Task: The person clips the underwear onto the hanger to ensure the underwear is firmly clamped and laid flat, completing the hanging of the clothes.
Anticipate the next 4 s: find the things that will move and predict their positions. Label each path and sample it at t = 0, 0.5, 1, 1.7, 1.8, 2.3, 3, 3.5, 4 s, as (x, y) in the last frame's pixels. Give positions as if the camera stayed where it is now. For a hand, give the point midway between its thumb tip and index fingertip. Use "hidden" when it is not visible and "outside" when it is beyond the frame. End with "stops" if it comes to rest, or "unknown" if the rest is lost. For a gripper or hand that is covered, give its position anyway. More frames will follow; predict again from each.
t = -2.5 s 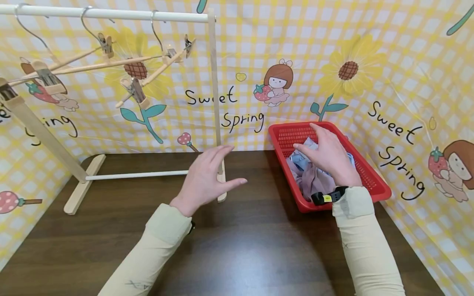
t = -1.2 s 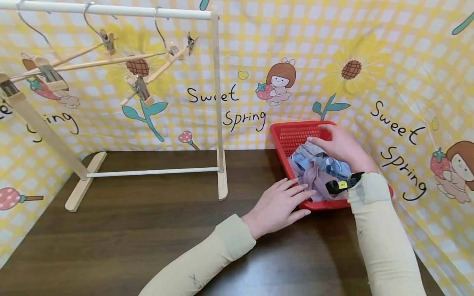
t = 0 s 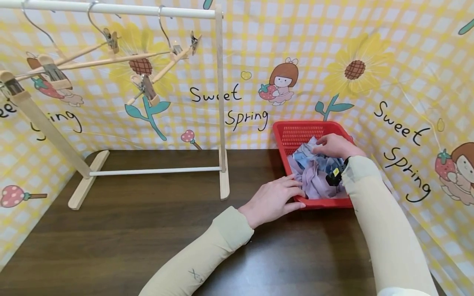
light blue boxer underwear: (324, 162) (325, 161) (326, 160) (314, 157) (314, 156) (321, 151) (324, 141) (314, 139) hidden
left hand: (295, 201) (295, 201) (295, 201) (295, 201) (295, 201) (296, 201) (290, 185) (275, 160) (263, 149)
right hand: (305, 149) (292, 163) (296, 162) (307, 147) (309, 141) (317, 117) (320, 97) (312, 92) (298, 103)

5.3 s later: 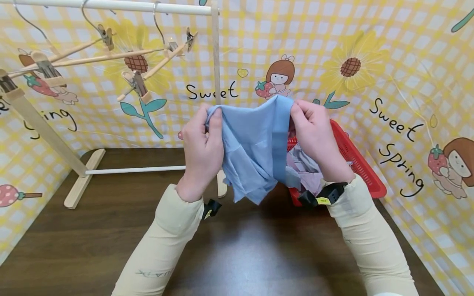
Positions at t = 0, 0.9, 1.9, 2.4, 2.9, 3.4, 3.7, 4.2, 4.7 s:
light blue boxer underwear: (252, 148) (232, 158) (237, 170) (213, 163) (205, 217) (201, 244) (200, 245) (208, 232) (210, 229)
left hand: (211, 118) (188, 116) (184, 148) (145, 129) unknown
right hand: (282, 115) (253, 128) (265, 121) (278, 122) unknown

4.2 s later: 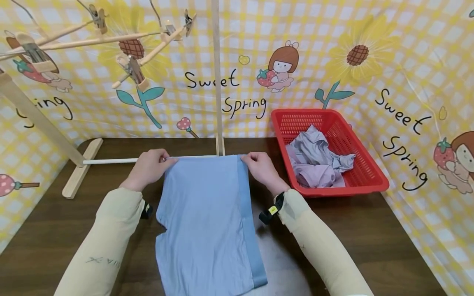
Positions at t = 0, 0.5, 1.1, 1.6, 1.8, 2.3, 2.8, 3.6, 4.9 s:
left hand: (166, 162) (172, 158) (189, 202) (187, 278) (181, 271) (186, 264) (193, 244) (202, 187) (189, 186)
right hand: (237, 163) (235, 161) (230, 193) (251, 254) (246, 255) (239, 249) (229, 249) (214, 187) (225, 184)

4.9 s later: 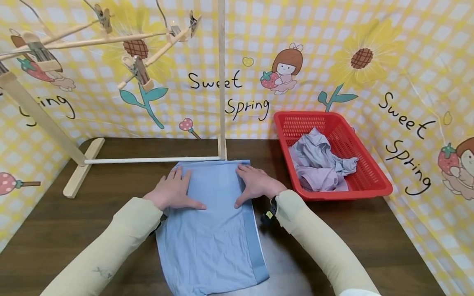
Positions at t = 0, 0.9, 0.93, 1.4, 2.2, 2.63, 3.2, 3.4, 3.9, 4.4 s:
left hand: (191, 187) (189, 215) (189, 215) (195, 270) (195, 281) (197, 227) (182, 200) (178, 196) (177, 190) (163, 168)
right hand: (227, 185) (229, 211) (229, 211) (232, 246) (234, 247) (219, 196) (220, 120) (220, 96) (213, 79) (210, 82)

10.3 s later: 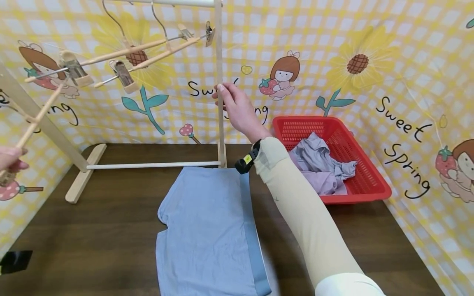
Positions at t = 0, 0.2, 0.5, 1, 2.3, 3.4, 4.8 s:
wooden clip hanger: hidden (64, 138) (101, 166) (144, 167) (192, 173) (218, 177) (252, 211)
right hand: (210, 88) (209, 88) (209, 87) (216, 86) (176, 176) (207, 178) (241, 206)

